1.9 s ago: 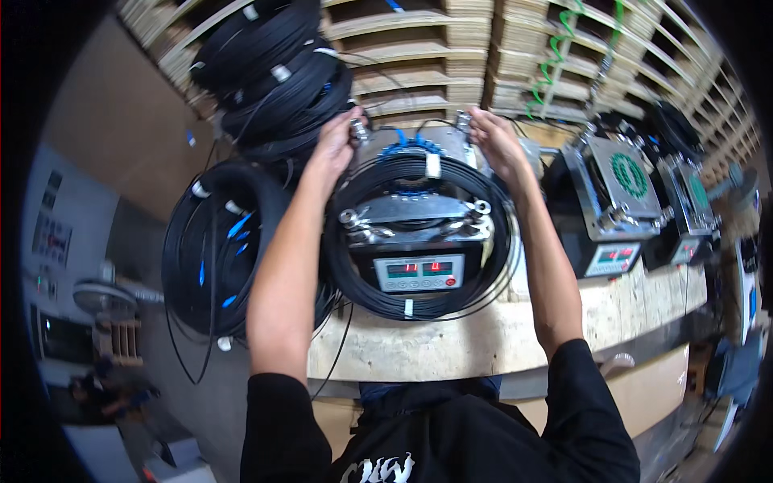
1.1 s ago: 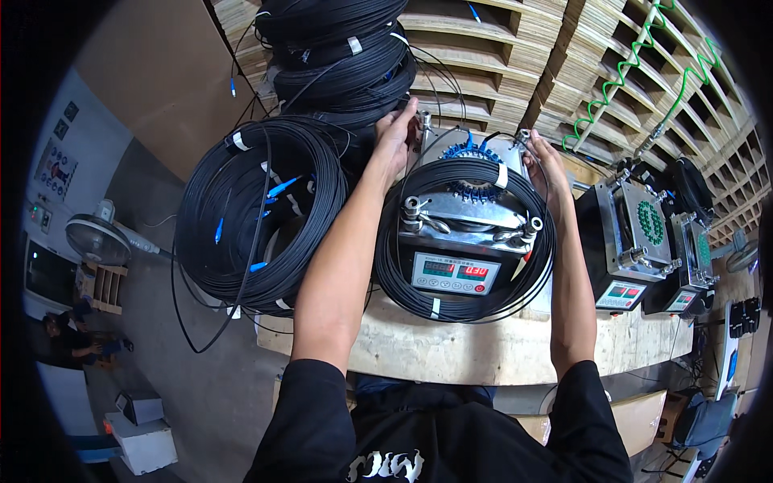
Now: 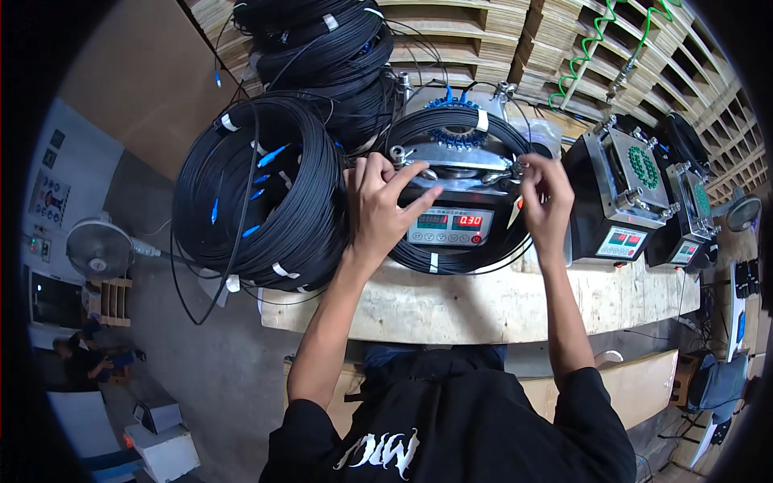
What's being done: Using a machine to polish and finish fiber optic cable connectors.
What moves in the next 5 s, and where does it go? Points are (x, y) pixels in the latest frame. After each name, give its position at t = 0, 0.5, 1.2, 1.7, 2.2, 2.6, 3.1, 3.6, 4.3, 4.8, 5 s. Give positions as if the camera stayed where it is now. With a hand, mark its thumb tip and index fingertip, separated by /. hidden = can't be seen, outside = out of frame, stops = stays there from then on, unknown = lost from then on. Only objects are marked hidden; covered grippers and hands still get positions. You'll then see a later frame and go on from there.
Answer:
left hand: (434, 191)/(421, 171) (400, 183)/(397, 178) (383, 178)/(373, 180) (382, 181)/(374, 178) (382, 177)/(373, 183) (389, 180)/(376, 181) (378, 176)/(372, 188) (377, 177)/(371, 187) (374, 176)/(370, 188) (370, 174)/(367, 182) (376, 174)/(371, 185)
right hand: (525, 173)/(524, 160) (494, 197)/(498, 174) (499, 197)/(498, 173) (499, 196)/(496, 172) (493, 199)/(495, 172) (494, 201)/(495, 174) (486, 201)/(497, 187) (517, 198)/(524, 196) (532, 184)/(541, 195) (527, 192)/(536, 197) (530, 191)/(539, 199)

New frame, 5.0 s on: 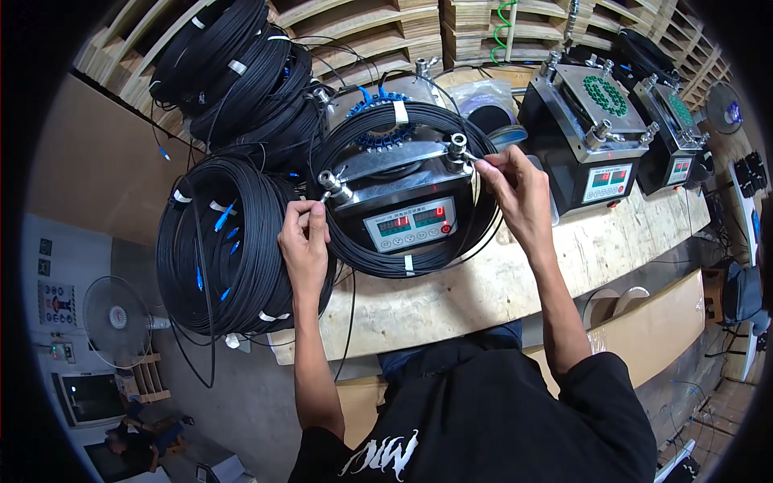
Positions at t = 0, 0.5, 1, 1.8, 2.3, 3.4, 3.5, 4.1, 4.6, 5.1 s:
left hand: (319, 203)/(322, 212) (324, 202)/(320, 215) (322, 205)/(318, 207) (297, 157)/(284, 149) (316, 88)/(317, 91) (301, 177)/(311, 160) stops
right hand: (481, 165)/(495, 169) (474, 163)/(486, 166) (478, 160)/(488, 169) (495, 90)/(490, 107) (428, 54)/(433, 64) (456, 286)/(457, 262) (446, 281)/(448, 241) (441, 276)/(437, 226) (447, 278)/(443, 233) (454, 285)/(448, 243)

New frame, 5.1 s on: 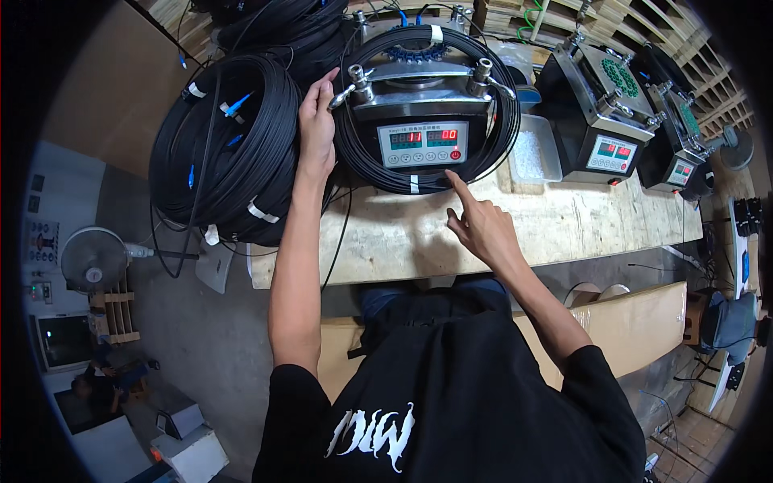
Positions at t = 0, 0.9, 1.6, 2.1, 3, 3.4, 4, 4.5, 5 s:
left hand: (327, 81)/(340, 72) (326, 28)/(345, 36) (323, 31)/(331, 39) (331, 28)/(342, 37) (333, 34)/(348, 42) (335, 31)/(347, 35) (327, 29)/(344, 36) (319, 99)/(315, 87) (402, 186)/(382, 188)
right hand: (454, 217)/(454, 172) (501, 14)/(493, 13) (491, 16)/(466, 20) (487, 18)/(464, 25) (478, 19)/(458, 24) (487, 21)/(469, 23) (492, 21)/(467, 26) (520, 93)/(509, 83) (462, 159)/(507, 135)

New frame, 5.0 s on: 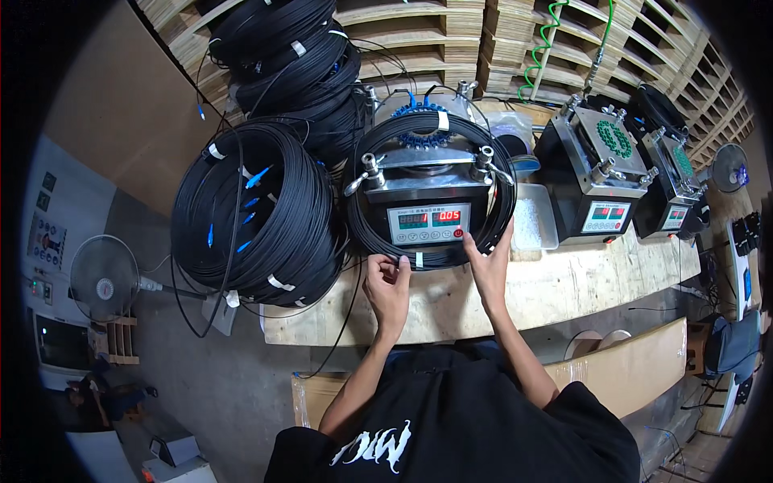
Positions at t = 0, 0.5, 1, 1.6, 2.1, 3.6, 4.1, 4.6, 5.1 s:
left hand: (409, 261)/(391, 261) (386, 255)/(364, 252) (383, 251)/(364, 243) (376, 248)/(355, 240) (376, 256)/(364, 254) (341, 99)/(357, 107) (341, 98)/(355, 104) (339, 100)/(352, 107) (341, 101)/(357, 114)
right hand: (465, 235)/(507, 210) (486, 220)/(520, 191) (503, 210)/(519, 180) (507, 209)/(515, 189) (524, 195)/(517, 183) (508, 95)/(475, 96) stops

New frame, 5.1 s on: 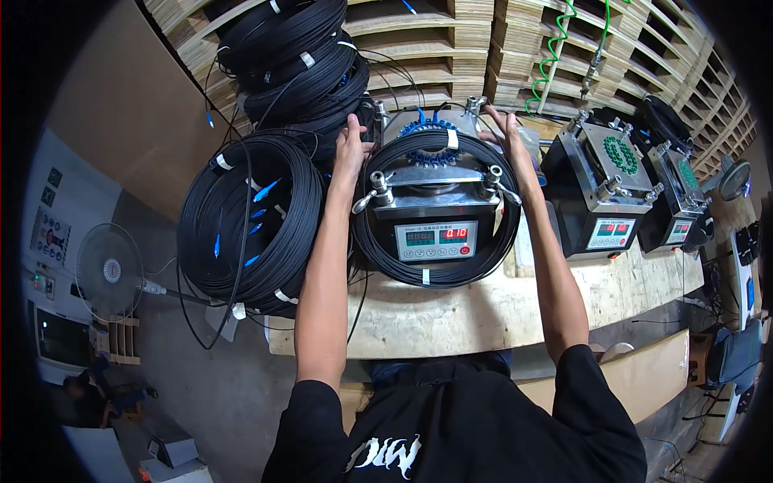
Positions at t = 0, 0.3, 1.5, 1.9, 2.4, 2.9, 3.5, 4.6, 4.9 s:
left hand: (350, 114)/(365, 127) (346, 114)/(364, 127) (357, 119)/(384, 129) (358, 118)/(378, 122) (352, 121)/(361, 119) (358, 122)/(372, 125) (357, 122)/(369, 125) (353, 119)/(363, 122) (359, 96)/(363, 104)
right hand: (514, 114)/(486, 111) (512, 114)/(486, 111) (505, 112)/(471, 135) (510, 111)/(474, 126) (507, 112)/(475, 116) (505, 114)/(478, 118) (505, 115)/(482, 116) (507, 113)/(491, 110) (496, 98)/(489, 101)

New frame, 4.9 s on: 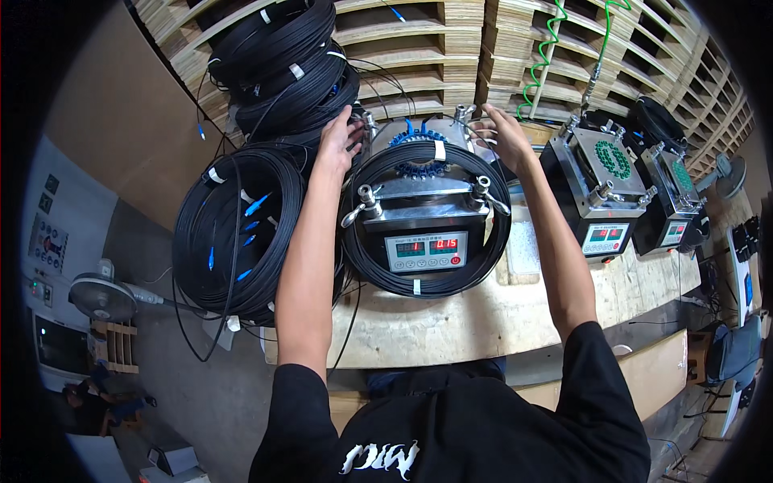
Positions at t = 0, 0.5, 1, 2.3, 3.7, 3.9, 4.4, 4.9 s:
left hand: (353, 106)/(358, 113) (360, 106)/(364, 110) (346, 118)/(338, 108) (359, 213)/(352, 212) (347, 118)/(364, 129) (339, 121)/(359, 130) (345, 119)/(357, 127) (346, 118)/(348, 121)
right hand: (490, 105)/(484, 109) (474, 103)/(467, 112) (503, 112)/(499, 113) (499, 202)/(505, 209) (504, 108)/(477, 109) (500, 109)/(472, 113) (510, 111)/(486, 111) (510, 111)/(488, 109)

